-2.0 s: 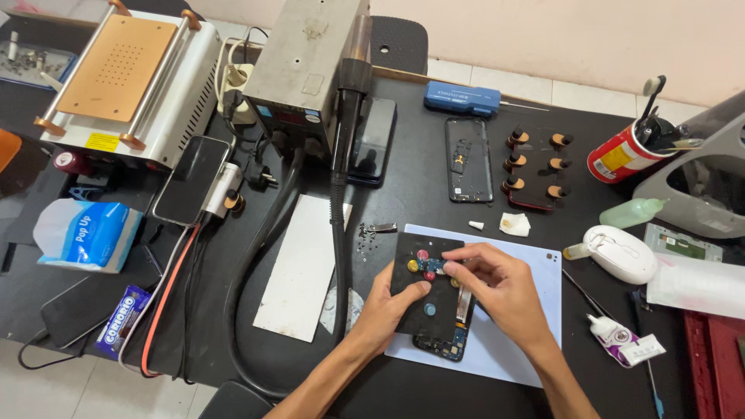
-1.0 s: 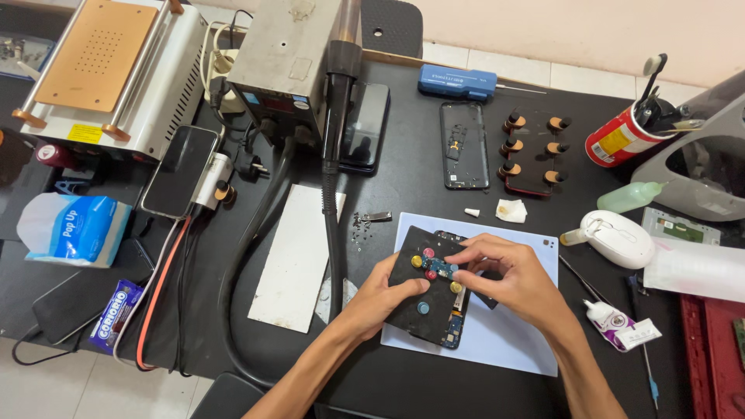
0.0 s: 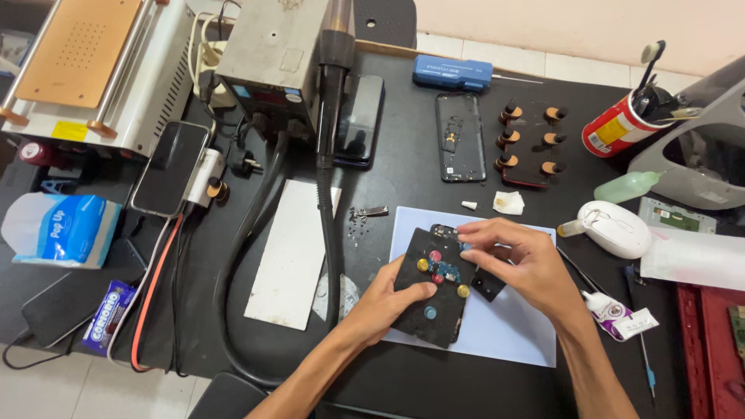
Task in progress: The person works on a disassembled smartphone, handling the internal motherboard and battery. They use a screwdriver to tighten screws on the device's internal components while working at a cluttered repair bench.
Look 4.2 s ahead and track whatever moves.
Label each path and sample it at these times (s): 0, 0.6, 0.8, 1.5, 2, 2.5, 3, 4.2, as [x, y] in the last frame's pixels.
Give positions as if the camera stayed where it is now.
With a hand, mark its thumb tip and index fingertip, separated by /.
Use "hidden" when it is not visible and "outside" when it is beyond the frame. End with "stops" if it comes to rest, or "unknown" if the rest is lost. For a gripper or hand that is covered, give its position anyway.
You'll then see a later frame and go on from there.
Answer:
black magnetic board holder plate: [432, 287] [439, 313] [436, 315] [441, 306] [439, 308] [433, 298] [427, 290] [417, 141]
small blue circuit board: [445, 271] [456, 303] [455, 304] [436, 298] [436, 300] [430, 293] [427, 283] [591, 217]
pink magnetic pin: [435, 256] [452, 286] [452, 289] [450, 260] [451, 256] [452, 252] [434, 249] [411, 106]
blue magnetic pin: [467, 247] [482, 289] hidden hidden hidden hidden hidden [427, 108]
left hand: [433, 287]/[439, 267] [436, 313]/[451, 293] [435, 317]/[451, 297] [436, 308]/[449, 288] [434, 309]/[446, 292] [431, 299]/[444, 276] [424, 291]/[438, 270] [419, 132]/[421, 122]
right hand: [471, 257]/[466, 248] [461, 299]/[442, 278] [459, 301]/[442, 283] [453, 275]/[459, 259] [449, 277]/[435, 257] [455, 271]/[453, 251] [435, 311]/[440, 287] [609, 232]/[619, 227]

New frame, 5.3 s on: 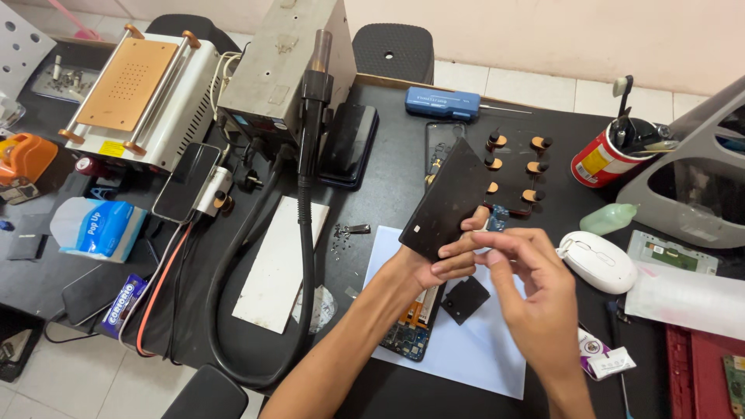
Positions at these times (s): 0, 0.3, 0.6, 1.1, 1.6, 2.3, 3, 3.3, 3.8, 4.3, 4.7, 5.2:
black magnetic board holder plate: [448, 200] [453, 206] [462, 214] [459, 219] [458, 226] [439, 220] [438, 233] [441, 236] [391, 187] [396, 183] [400, 178] [403, 174]
small blue circuit board: [498, 218] [476, 229] [472, 232] [472, 239] [465, 241] [470, 248] [447, 252] [450, 255] [474, 290] [508, 266] [521, 259] [528, 275]
pink magnetic pin: hidden hidden hidden hidden hidden hidden hidden hidden [365, 154] [381, 150] [390, 145] [389, 145]
blue magnetic pin: hidden hidden hidden [459, 163] [458, 167] [424, 159] [423, 177] [426, 180] [369, 138] [404, 142] stops
left hand: [466, 200]/[462, 228] [469, 208]/[469, 235] [470, 207]/[472, 237] [463, 209]/[466, 236] [467, 226]/[471, 234] [434, 196]/[451, 222] [453, 223]/[447, 232] [451, 222]/[450, 237] [368, 184]/[391, 190] [372, 171]/[383, 179] [382, 157]/[386, 171] [400, 173]/[387, 165]
right hand: [491, 253]/[477, 240] [457, 264]/[455, 249] [445, 273]/[452, 255] [446, 276]/[454, 263] [446, 280]/[453, 273] [443, 289]/[451, 255] [436, 293]/[440, 283] [442, 295]/[447, 288] [525, 307]/[517, 313] [564, 290]/[542, 290] [506, 292]/[516, 290] [510, 306]/[529, 303]

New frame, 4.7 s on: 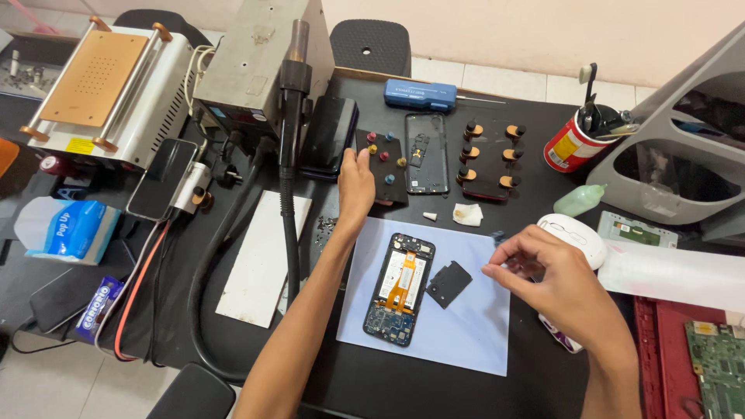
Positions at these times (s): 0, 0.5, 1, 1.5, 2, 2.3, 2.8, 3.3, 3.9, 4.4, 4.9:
small blue circuit board: [501, 239] [508, 255] [497, 245] [483, 243] [474, 236] [464, 239] [463, 240] [457, 236] [446, 236] [432, 238] [431, 241]
opened smartphone with exposed battery: [400, 289] [400, 289] [400, 289] [400, 289] [400, 289] [400, 289] [402, 276] [405, 281] [418, 276] [401, 274] [394, 273]
left hand: [364, 149]/[368, 162] [382, 164]/[369, 158] [414, 195]/[363, 139] [407, 194]/[366, 144] [414, 255]/[376, 209] [426, 287]/[382, 227] [425, 286]/[380, 240] [414, 258]/[395, 260] [435, 264]/[441, 242] [426, 261]/[439, 246] [422, 256]/[435, 247]
right hand: [488, 271]/[497, 269] [492, 285]/[509, 281] [506, 264]/[506, 250] [491, 261]/[494, 238] [483, 252]/[483, 236] [479, 255]/[475, 235] [476, 255]/[476, 236] [472, 253]/[471, 236] [463, 247]/[467, 232] [451, 248]/[453, 235] [451, 250]/[452, 241]

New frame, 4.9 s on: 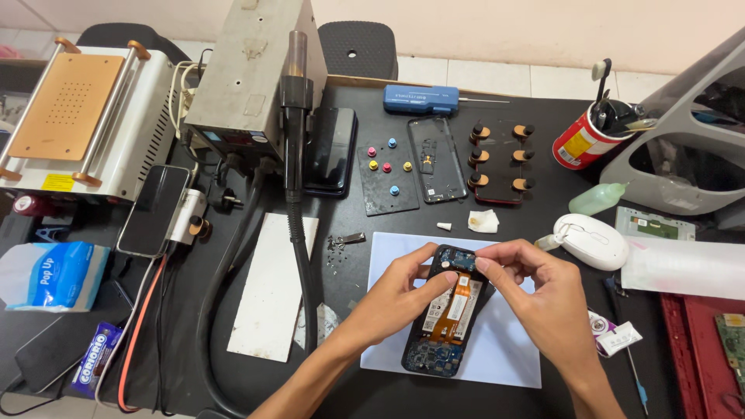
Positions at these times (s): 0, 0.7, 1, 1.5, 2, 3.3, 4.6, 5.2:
small blue circuit board: [460, 258] [461, 260] [460, 265] [458, 271] [452, 267] [460, 265] [467, 272] [468, 272]
opened smartphone with exposed battery: [446, 310] [447, 310] [445, 314] [443, 321] [437, 323] [451, 310] [463, 303] [469, 304]
left hand: [455, 277]/[465, 265] [454, 272]/[462, 267] [449, 266]/[454, 275] [451, 273]/[455, 283] [447, 265]/[448, 282] [459, 279]/[449, 287] [469, 288]/[471, 287] [468, 286]/[474, 287]
right hand: [483, 268]/[482, 257] [478, 267]/[482, 259] [478, 272]/[488, 256] [472, 273]/[463, 273] [467, 273]/[462, 270] [471, 277]/[471, 273] [486, 288]/[484, 272] [485, 287]/[485, 273]

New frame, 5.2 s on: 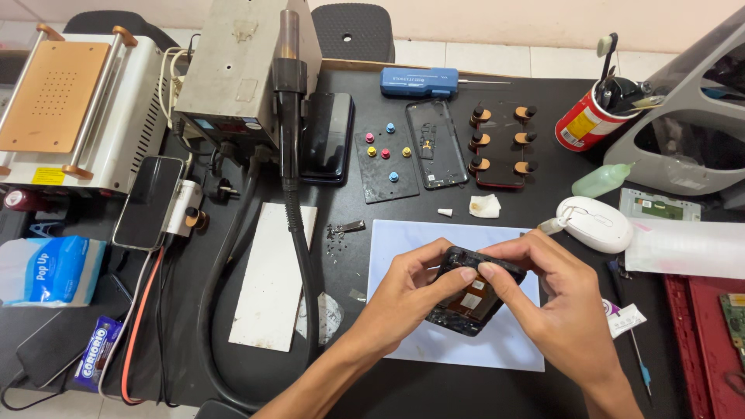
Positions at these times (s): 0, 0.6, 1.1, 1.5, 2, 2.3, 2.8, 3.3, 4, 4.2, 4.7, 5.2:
small blue circuit board: [468, 260] [470, 257] [468, 257] [429, 229] [442, 258] [448, 262] [449, 261] [454, 263] [415, 228] [416, 230] [419, 232] [434, 242]
opened smartphone with exposed battery: [469, 292] [470, 288] [468, 291] [426, 285] [429, 310] [431, 312] [437, 314] [450, 323] [409, 283] [410, 286] [414, 287] [427, 295]
small black speaker cover: [427, 141] [427, 141] [427, 141] [427, 141] [427, 141] [427, 141] [427, 141] [427, 141] [427, 141] [427, 141] [424, 140] [476, 200]
left hand: [468, 273]/[474, 274] [471, 273]/[475, 273] [469, 271]/[474, 273] [428, 239]/[435, 238] [440, 264]/[444, 266] [443, 267]/[448, 267] [448, 272]/[452, 273] [455, 270]/[465, 274] [405, 230]/[416, 233] [407, 231]/[419, 235] [410, 234]/[421, 237] [425, 244]/[435, 249]
right hand: [486, 274]/[485, 260] [488, 273]/[488, 259] [486, 272]/[485, 258] [530, 252]/[525, 232] [527, 244]/[523, 229] [578, 228]/[578, 205] [459, 263]/[455, 265] [467, 267]/[464, 270] [447, 173]/[451, 155] [421, 155]/[419, 116] [427, 124]/[422, 117] [492, 203]/[492, 194]

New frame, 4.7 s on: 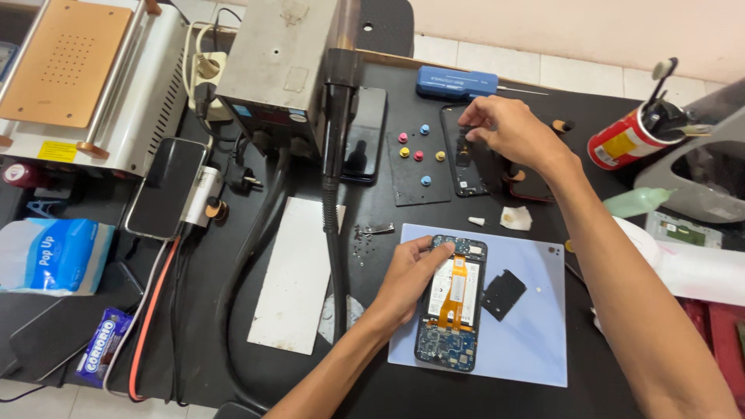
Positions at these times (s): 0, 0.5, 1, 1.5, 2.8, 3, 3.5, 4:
small blue circuit board: [460, 246] [476, 258] [478, 264] [480, 265] hidden hidden hidden hidden
opened smartphone with exposed battery: [452, 303] [465, 313] [467, 318] [468, 318] [476, 316] [475, 314] [476, 319] [472, 320]
small black speaker cover: [464, 148] [529, 220] [507, 249] [530, 246] [490, 267] [489, 264] [490, 266] [483, 271]
left hand: [451, 248]/[459, 251] [468, 260]/[475, 265] [471, 266]/[479, 267] [470, 267]/[476, 270] [478, 265]/[490, 269] [474, 262]/[483, 269] [474, 264]/[486, 273] [481, 271]/[482, 274]
right hand: [471, 133]/[466, 124] [548, 225]/[548, 216] [519, 274]/[522, 260] [528, 262]/[522, 246] [508, 273]/[519, 264] [533, 257]/[521, 259] [518, 274]/[507, 274] [506, 276]/[505, 281]

